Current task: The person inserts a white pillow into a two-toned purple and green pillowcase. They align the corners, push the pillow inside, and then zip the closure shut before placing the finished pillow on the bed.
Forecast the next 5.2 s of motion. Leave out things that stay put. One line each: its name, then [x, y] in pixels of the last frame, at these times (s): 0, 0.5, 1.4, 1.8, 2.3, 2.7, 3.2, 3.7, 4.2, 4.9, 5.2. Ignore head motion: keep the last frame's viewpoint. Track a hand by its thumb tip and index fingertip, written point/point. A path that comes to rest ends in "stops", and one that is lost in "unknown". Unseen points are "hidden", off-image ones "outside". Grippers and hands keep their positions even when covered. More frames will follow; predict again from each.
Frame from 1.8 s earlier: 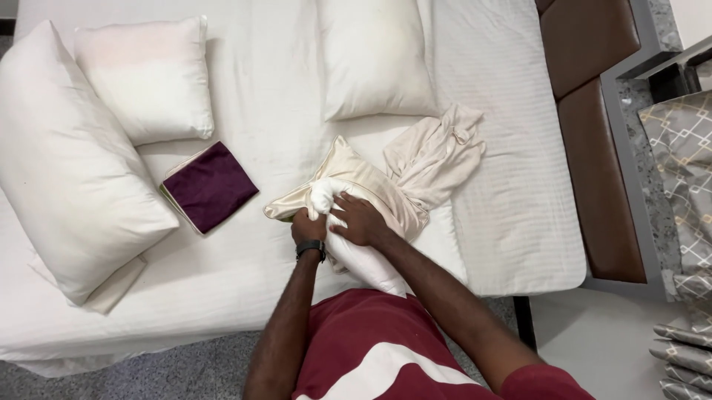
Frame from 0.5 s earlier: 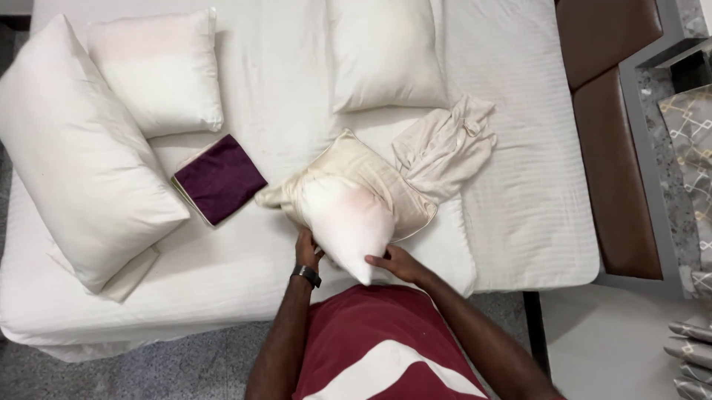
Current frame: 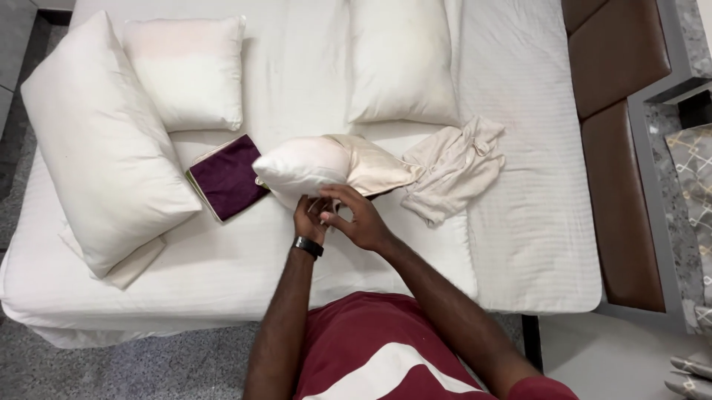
small white pillow with pink tint: [306, 169] [299, 185] [322, 201] [306, 215] [325, 223] [313, 217] [322, 217] [349, 239] [343, 269] [375, 194] [361, 197]
purple and green pillowcase with cream back: [358, 169] [351, 180] [328, 197] [322, 203] [328, 211] [322, 207] [328, 210] [340, 221] [345, 230] [332, 193] [329, 199]
left hand: [303, 195]/[319, 194] [307, 203]/[313, 209] [324, 238]/[316, 240] [297, 249]/[295, 260] [322, 253]/[316, 256] [310, 241]/[296, 226] [316, 247]/[309, 245] [349, 267]/[342, 261] [329, 219]/[308, 216] [335, 242]/[338, 253] [337, 260]/[328, 247]
right hand: [324, 216]/[320, 192] [287, 224]/[281, 190] [323, 230]/[312, 214] [324, 243]/[319, 232] [336, 284]/[317, 269] [333, 271]/[332, 266] [327, 247]/[327, 238] [336, 209]/[344, 200] [343, 250]/[346, 247] [365, 238]/[367, 222] [349, 274]/[342, 261]

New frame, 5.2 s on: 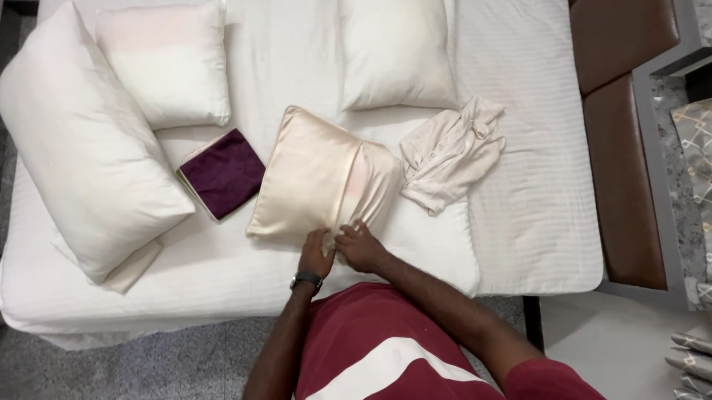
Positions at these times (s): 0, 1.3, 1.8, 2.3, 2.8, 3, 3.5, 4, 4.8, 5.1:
small white pillow with pink tint: [356, 180] [338, 220] hidden hidden hidden hidden hidden hidden hidden hidden
purple and green pillowcase with cream back: [323, 183] [324, 217] [326, 222] [338, 184] stops
left hand: [333, 245]/[324, 232] [290, 242]/[280, 237] [285, 232]/[286, 249] [313, 195]/[319, 212] [339, 213]/[326, 195] [344, 221]/[338, 206] [336, 213]/[333, 206] [339, 216]/[339, 207] [336, 223]/[338, 218] [338, 220]/[336, 213]
right hand: [346, 258]/[339, 246] [373, 234]/[379, 221] [349, 234]/[347, 216] [345, 223]/[348, 215] [343, 222]/[351, 220] [349, 218]/[355, 219] [338, 231]/[339, 221] [356, 218]/[353, 218] [352, 221]/[349, 216] [346, 224]/[349, 218]

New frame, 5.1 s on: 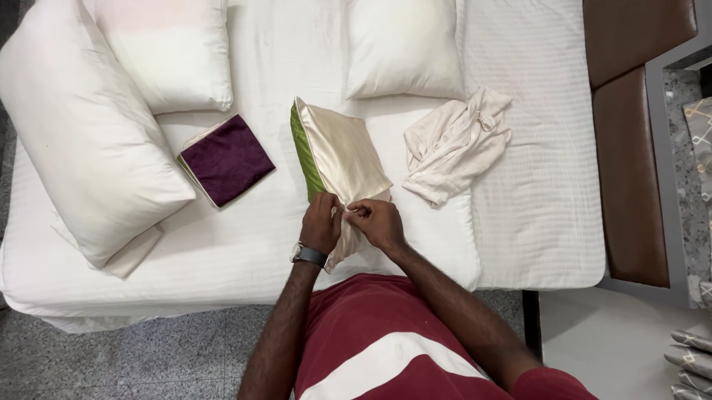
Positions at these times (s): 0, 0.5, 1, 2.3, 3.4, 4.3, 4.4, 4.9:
purple and green pillowcase with cream back: [338, 176] [338, 176] [339, 177] [313, 190] [300, 194] stops
left hand: [339, 210]/[337, 203] [340, 210]/[343, 201] [340, 209]/[341, 203] [316, 231]/[320, 226] [301, 233]/[299, 224] [300, 236]/[303, 231] [298, 238]/[301, 232] [306, 235]/[301, 227]
right hand: [347, 215]/[350, 208] [348, 213]/[349, 207] [348, 211]/[355, 211] [347, 216]/[351, 215] [351, 215]/[351, 214] [323, 230]/[321, 223] [329, 225]/[327, 220] [356, 204]/[363, 206]

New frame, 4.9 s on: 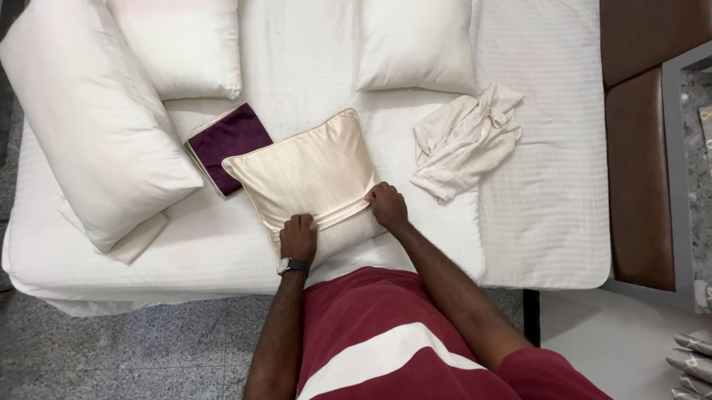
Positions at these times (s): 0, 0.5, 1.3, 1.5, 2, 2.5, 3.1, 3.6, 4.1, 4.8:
purple and green pillowcase with cream back: [309, 187] [309, 184] [313, 185] [313, 186] [305, 185] [309, 189] [309, 193] [316, 190] [306, 196] [302, 202]
left hand: [315, 226]/[310, 218] [338, 214]/[340, 211] [332, 221]/[326, 224] [332, 223]/[327, 224] [339, 224]/[340, 201] [342, 217]/[339, 216] [341, 225]/[336, 224] [337, 225]/[333, 223] [311, 221]/[313, 219] [353, 222]/[347, 223]
right hand: [366, 198]/[373, 200] [365, 199]/[371, 198] [375, 213]/[378, 190] [374, 215]/[384, 188] [353, 207]/[359, 200] [360, 209]/[364, 208] [357, 209]/[363, 208] [385, 194]/[390, 192] [362, 197]/[366, 201] [361, 211]/[365, 216]

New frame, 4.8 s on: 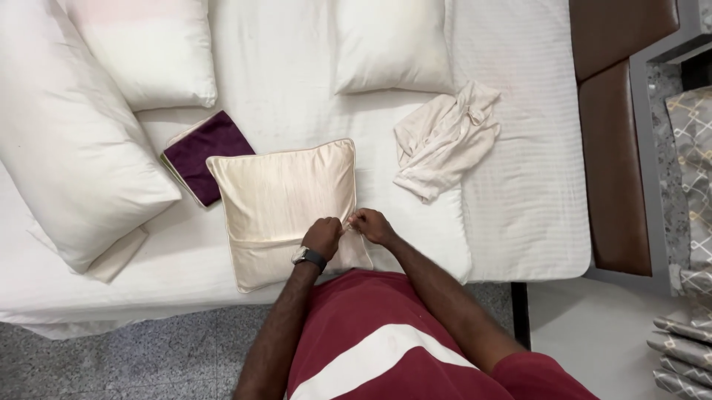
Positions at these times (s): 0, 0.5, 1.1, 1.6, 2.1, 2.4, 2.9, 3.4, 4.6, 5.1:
purple and green pillowcase with cream back: [289, 211] [298, 175] [326, 199] [339, 205] [337, 195] [341, 200] [350, 204] [346, 205] [336, 233] [333, 199]
left hand: [342, 229]/[336, 230] [318, 181]/[311, 182] [280, 226]/[256, 235] [355, 249]/[318, 203] [351, 247]/[316, 211] [353, 246]/[317, 213] [341, 233]/[307, 210] [287, 211]/[290, 229] [286, 224]/[273, 215] [273, 235]/[270, 229]
right hand: [350, 217]/[354, 221] [338, 181]/[351, 192] [330, 239]/[330, 220] [356, 256]/[358, 194] [352, 245]/[357, 195] [353, 241]/[358, 191] [377, 159]/[392, 151] [381, 195]/[381, 184] [393, 210]/[398, 201] [392, 224]/[390, 216]

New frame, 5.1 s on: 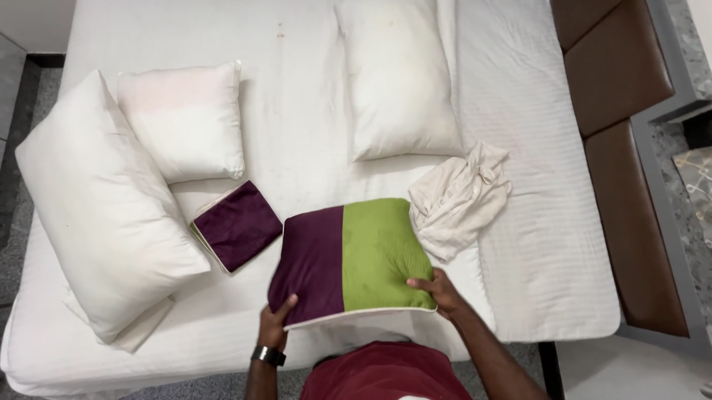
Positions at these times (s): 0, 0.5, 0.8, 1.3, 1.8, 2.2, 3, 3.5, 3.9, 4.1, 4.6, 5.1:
purple and green pillowcase with cream back: [350, 261] [300, 71] [282, 67] stops
small white square pillow with pink band: [184, 122] [184, 122] [184, 122] [184, 122] [186, 110] [200, 105] [229, 154] [328, 268] [327, 263] [329, 257] [347, 228] [347, 223]
left hand: [295, 298]/[291, 290] [231, 139]/[222, 141] [259, 259]/[241, 251] [289, 315]/[275, 302] [286, 347]/[285, 348] [298, 328]/[284, 312] unknown
right hand: [408, 283]/[405, 273] [393, 103]/[384, 109] [344, 239]/[342, 239] [266, 178]/[273, 182] [237, 139]/[239, 144] [260, 157]/[267, 163] [281, 175]/[289, 173] [372, 282]/[389, 262] [365, 256]/[383, 258] [371, 248]/[399, 239] [357, 281]/[364, 230] [354, 285]/[355, 233]

